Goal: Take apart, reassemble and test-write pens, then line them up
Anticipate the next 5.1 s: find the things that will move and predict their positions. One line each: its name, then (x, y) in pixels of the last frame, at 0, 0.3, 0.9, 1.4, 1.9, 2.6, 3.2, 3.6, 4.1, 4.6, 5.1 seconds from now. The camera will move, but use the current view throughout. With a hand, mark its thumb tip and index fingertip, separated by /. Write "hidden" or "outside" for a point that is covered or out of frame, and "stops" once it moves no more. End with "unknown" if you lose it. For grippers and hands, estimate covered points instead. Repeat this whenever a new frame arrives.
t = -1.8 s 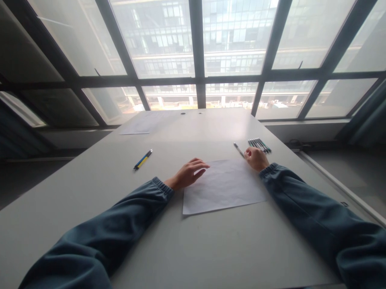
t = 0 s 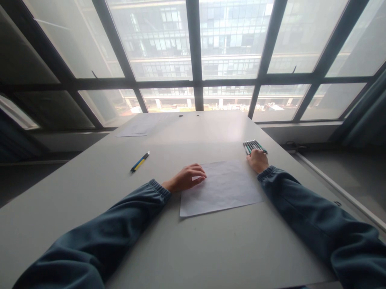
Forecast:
blue pen with black grip: (139, 161) (139, 161) (139, 161) (139, 161) (139, 161) (139, 161) (139, 161) (139, 161) (145, 158) (150, 154) (156, 150)
left hand: (205, 180)/(207, 181) (205, 180)/(207, 181) (205, 180)/(207, 182) (205, 180)/(207, 182) (205, 180)/(207, 182) (204, 179)/(206, 182) (203, 175)/(205, 178) (188, 160)/(190, 159) (146, 156)/(145, 155) (145, 160)/(146, 158) (159, 147)/(160, 142)
right hand: (249, 155)/(251, 157) (250, 155)/(252, 157) (249, 155)/(252, 157) (249, 155)/(252, 157) (249, 155)/(251, 157) (246, 154)/(247, 155) (219, 175)/(214, 170) (220, 175)/(215, 172) (220, 175)/(215, 172) (220, 175)/(215, 171) (217, 173)/(212, 170)

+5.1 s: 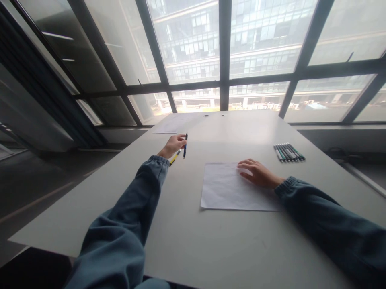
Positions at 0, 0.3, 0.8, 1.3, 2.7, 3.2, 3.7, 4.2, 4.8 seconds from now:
blue pen with black grip: (185, 145) (209, 149) (230, 158) (234, 157) stops
left hand: (188, 142)/(188, 138) (208, 145)/(206, 143) (222, 160)/(219, 158) (220, 158)/(220, 155) (219, 158)/(218, 157) (219, 157)/(218, 157) stops
right hand: (241, 173)/(236, 169) (239, 167)/(235, 164) (240, 162)/(240, 161) (246, 157)/(246, 155) (247, 156)/(248, 157) stops

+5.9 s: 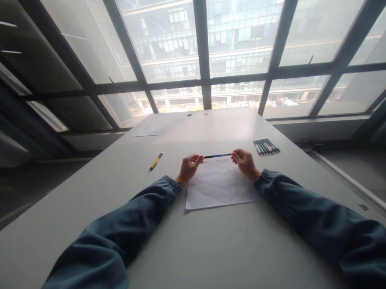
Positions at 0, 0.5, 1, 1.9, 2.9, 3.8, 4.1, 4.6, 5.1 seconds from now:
left hand: (204, 157)/(203, 161) (203, 156)/(204, 162) (203, 156)/(203, 163) (203, 156)/(203, 164) (203, 156)/(202, 166) stops

